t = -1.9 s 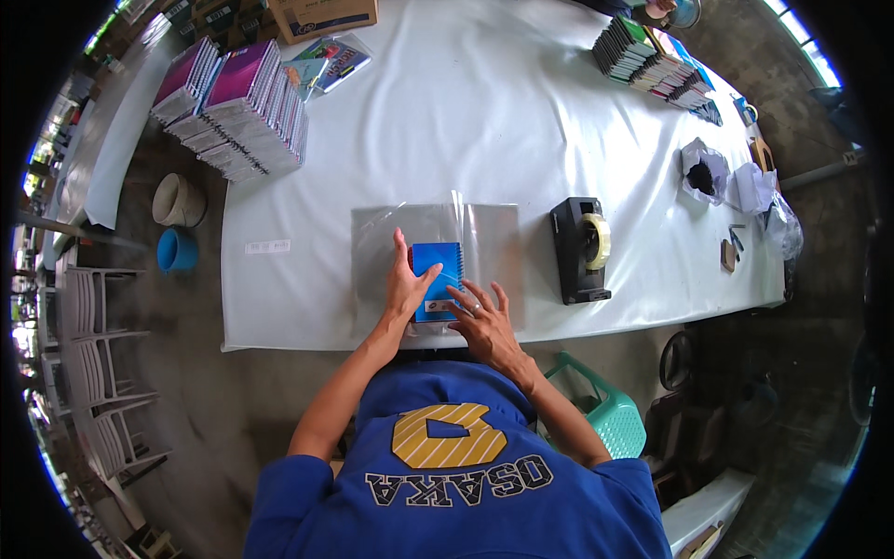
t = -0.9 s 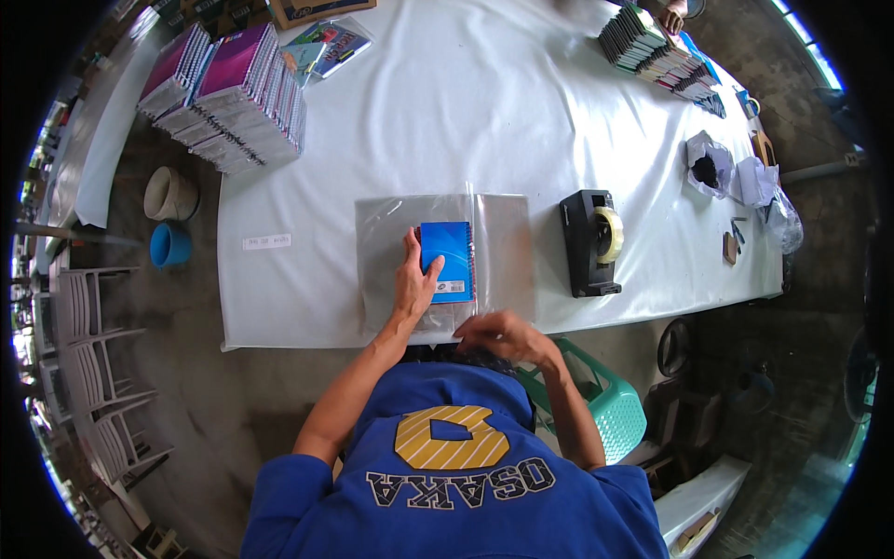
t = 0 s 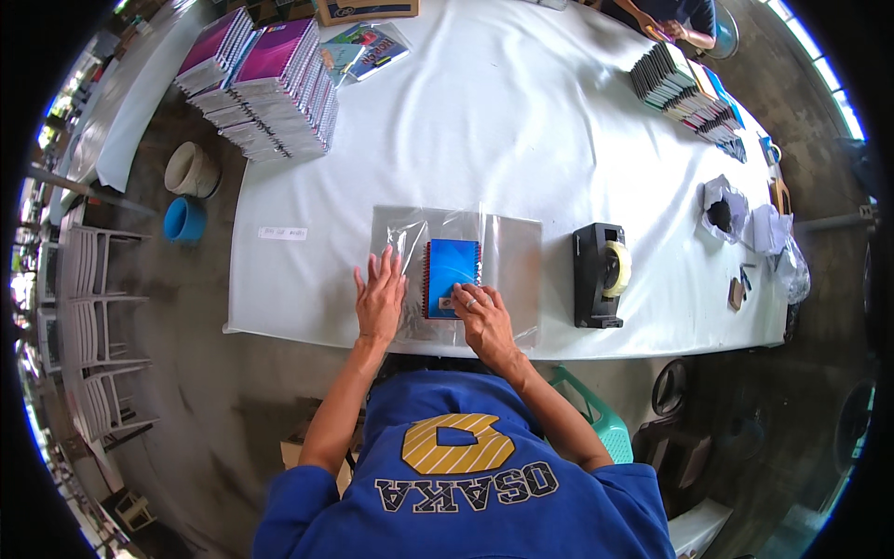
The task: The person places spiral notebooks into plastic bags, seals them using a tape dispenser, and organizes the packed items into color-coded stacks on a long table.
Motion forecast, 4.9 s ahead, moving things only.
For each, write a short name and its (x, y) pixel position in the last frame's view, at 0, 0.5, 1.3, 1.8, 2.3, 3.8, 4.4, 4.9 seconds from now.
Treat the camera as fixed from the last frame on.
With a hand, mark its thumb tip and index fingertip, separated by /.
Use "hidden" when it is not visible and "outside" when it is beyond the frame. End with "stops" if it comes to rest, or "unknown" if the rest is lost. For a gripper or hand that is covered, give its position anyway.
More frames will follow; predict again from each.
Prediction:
blue-covered notebook bundle in clear plastic: (453, 278) (456, 268) (451, 264) (458, 271) (460, 270) (533, 237) hidden hidden
blue spiral notebook: hidden hidden hidden hidden hidden (746, 113) (736, 108) (761, 135)
left hand: (401, 283)/(399, 255) (423, 329)/(428, 300) (443, 265)/(477, 260) (452, 268)/(471, 268) (451, 270)/(474, 266) (419, 282)/(455, 226) (426, 257)/(448, 210) (424, 254)/(447, 203)
right hand: (468, 316)/(455, 297) (443, 311)/(441, 298) (443, 302)/(447, 300) (471, 318)/(448, 297) (478, 317)/(454, 292) (702, 168)/(699, 170) (722, 121)/(725, 111) (748, 130)/(751, 124)

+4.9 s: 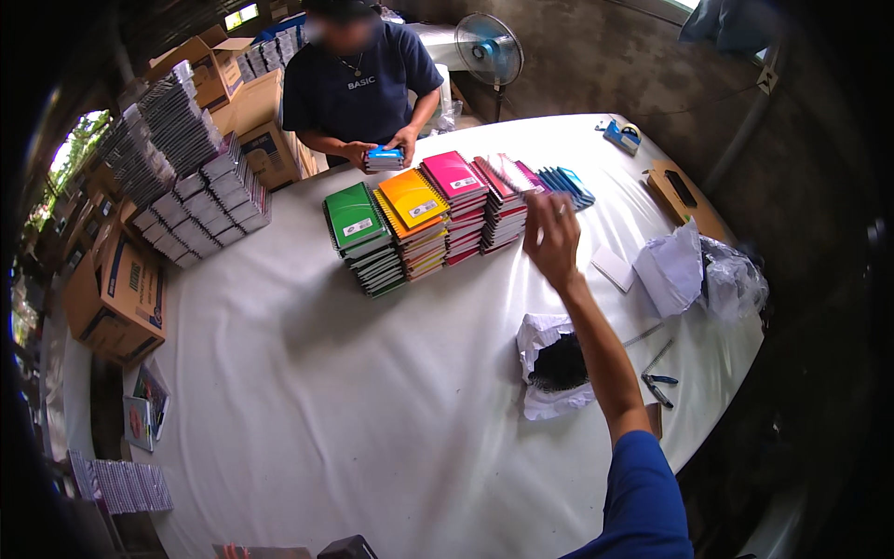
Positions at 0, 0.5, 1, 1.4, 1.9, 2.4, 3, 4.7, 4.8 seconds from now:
blue spiral notebook: (548, 210) (464, 330) (464, 330) (471, 330) (406, 288) (372, 342) (339, 398) (317, 372) (317, 372)
purple spiral notebook: hidden hidden hidden hidden hidden hidden hidden (400, 221) (347, 323)
left hand: outside/(253, 530) outside/(251, 539) outside/(250, 546) stops
right hand: (533, 209)/(528, 196) (454, 266)/(447, 260) (415, 179)/(400, 158) (457, 312)/(444, 303) (425, 287)/(426, 274) (389, 335)/(393, 334) (352, 395)/(356, 387) (416, 216)/(416, 215) (358, 305)/(357, 300)

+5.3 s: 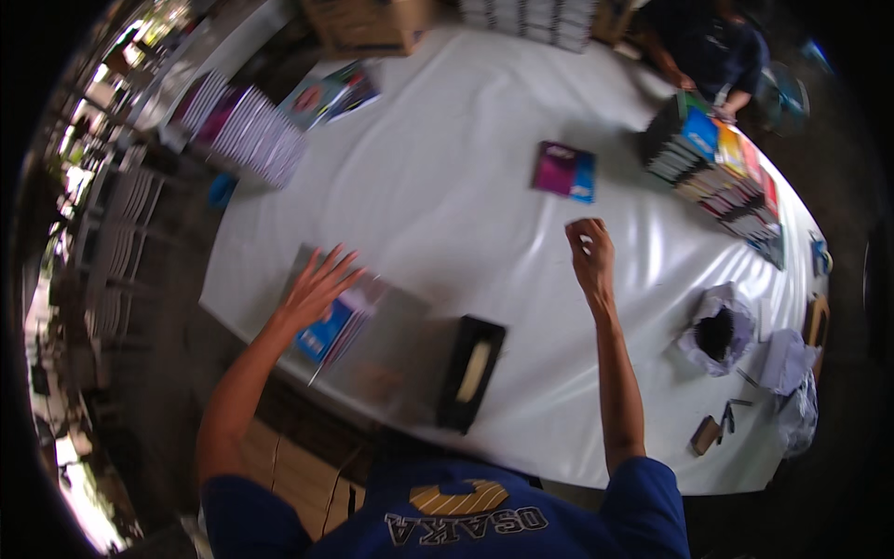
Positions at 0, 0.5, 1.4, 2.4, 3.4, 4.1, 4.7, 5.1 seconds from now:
left hand: (326, 306)/(362, 268) (347, 313)/(401, 284) (352, 314)/(393, 299) (343, 309)/(404, 285) (346, 314)/(406, 278) (348, 299)/(403, 268) (342, 299)/(352, 261) (366, 255)/(383, 238)
right hand: (569, 228)/(571, 228) (365, 366)/(361, 357) (342, 359)/(340, 338) (496, 431)/(507, 429) (344, 354)/(361, 359) (341, 335)/(376, 351) (345, 327)/(395, 321) (345, 323)/(396, 316)

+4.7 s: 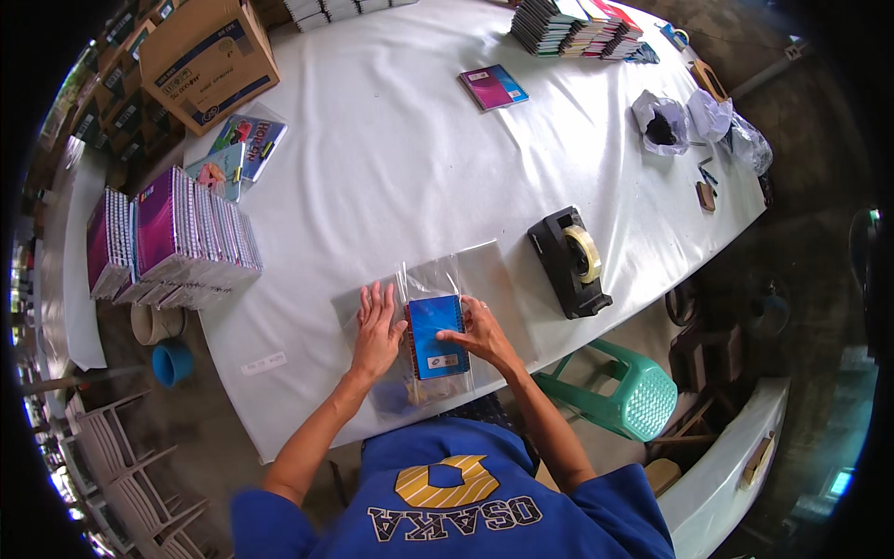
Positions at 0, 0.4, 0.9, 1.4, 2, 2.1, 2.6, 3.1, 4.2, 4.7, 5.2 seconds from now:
left hand: (410, 321)/(391, 280) (407, 259)/(407, 233) (415, 339)/(401, 316) (432, 359)/(399, 300) (438, 368)/(401, 327) (443, 381)/(414, 344) (428, 378)/(413, 352) (428, 382)/(408, 350) (432, 332)/(408, 305) (442, 363)/(398, 314) (450, 348)/(451, 333)
right hand: (437, 339)/(462, 299) (433, 336)/(459, 295) (447, 340)/(457, 294) (447, 354)/(455, 295) (471, 343)/(474, 321) (485, 354)/(485, 336) (452, 388)/(441, 367) (489, 367)/(479, 349) (453, 303)/(462, 274) (474, 352)/(481, 295) (455, 360)/(457, 333)

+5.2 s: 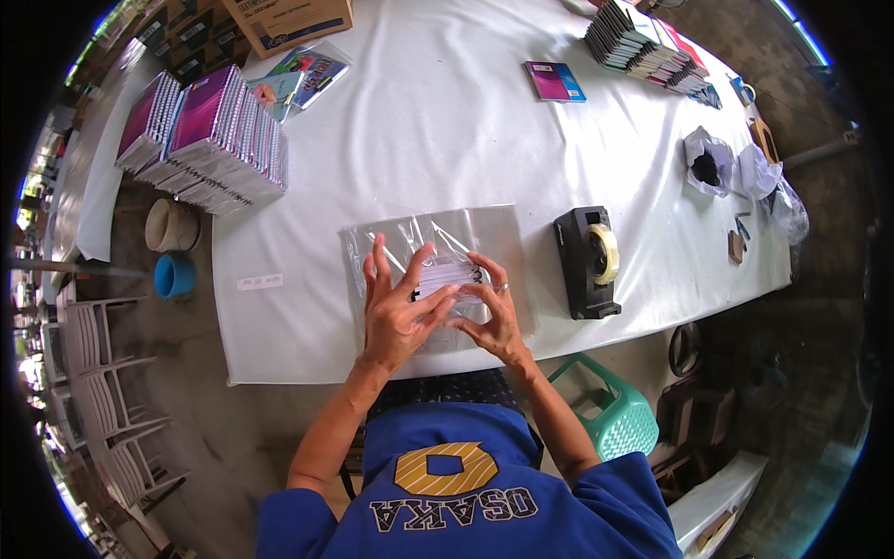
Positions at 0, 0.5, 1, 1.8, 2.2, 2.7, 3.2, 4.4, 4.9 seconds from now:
blue-covered notebook bundle in clear plastic: (446, 279) (446, 288) (443, 285) (449, 282) (448, 281) (450, 285) (459, 292) (451, 292) (449, 295)
left hand: (446, 304)/(451, 288) (422, 321)/(428, 293) (433, 311)/(439, 287) (440, 291)/(451, 259) (439, 285)/(438, 241) (436, 303)/(445, 269) (421, 322)/(453, 279) (421, 317)/(456, 280) (443, 304)/(457, 259)
right hand: (448, 322)/(457, 293) (464, 321)/(470, 294) (444, 307)/(451, 293) (453, 286)/(457, 266) (454, 283)/(454, 269) (464, 286)/(446, 277) (490, 317)/(471, 300) (481, 318)/(478, 328) (445, 315)/(442, 328)

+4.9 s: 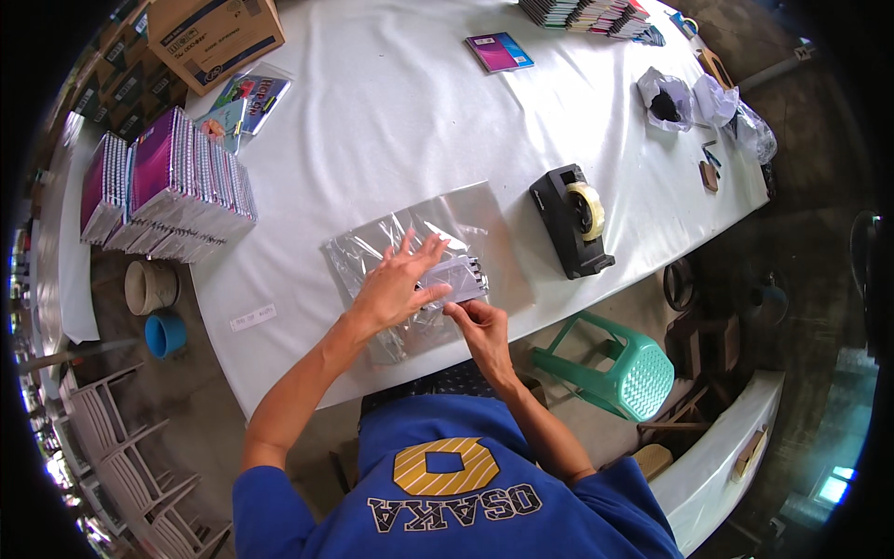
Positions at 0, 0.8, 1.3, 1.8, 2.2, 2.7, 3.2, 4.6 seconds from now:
blue-covered notebook bundle in clear plastic: (447, 284) (460, 267) (441, 272) (453, 269) stops
left hand: (443, 294)/(446, 246) (362, 299)/(367, 245) (437, 313)/(399, 239) (430, 276)/(389, 245) (399, 274)/(388, 248) (433, 306)/(438, 276) (443, 283)/(451, 260) (429, 297)/(459, 263)
right hand: (447, 304)/(447, 317) (461, 285)/(441, 242) (481, 298)/(468, 229) (508, 264)/(491, 271) (513, 270)/(511, 262) (473, 297)/(469, 270) (464, 274)/(472, 258) (588, 253)/(594, 244)

